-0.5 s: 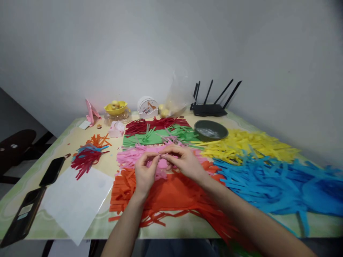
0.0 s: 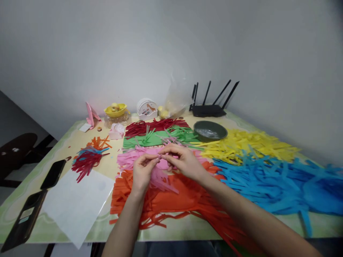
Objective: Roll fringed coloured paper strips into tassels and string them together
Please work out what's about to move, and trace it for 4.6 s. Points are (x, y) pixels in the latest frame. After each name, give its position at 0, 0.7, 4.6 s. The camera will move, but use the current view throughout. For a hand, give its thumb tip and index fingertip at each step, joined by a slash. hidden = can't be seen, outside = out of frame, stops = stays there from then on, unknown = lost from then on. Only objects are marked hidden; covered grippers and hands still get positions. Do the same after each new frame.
right hand: (161, 155)/(160, 158) (162, 154)/(162, 158) (277, 156)/(268, 152)

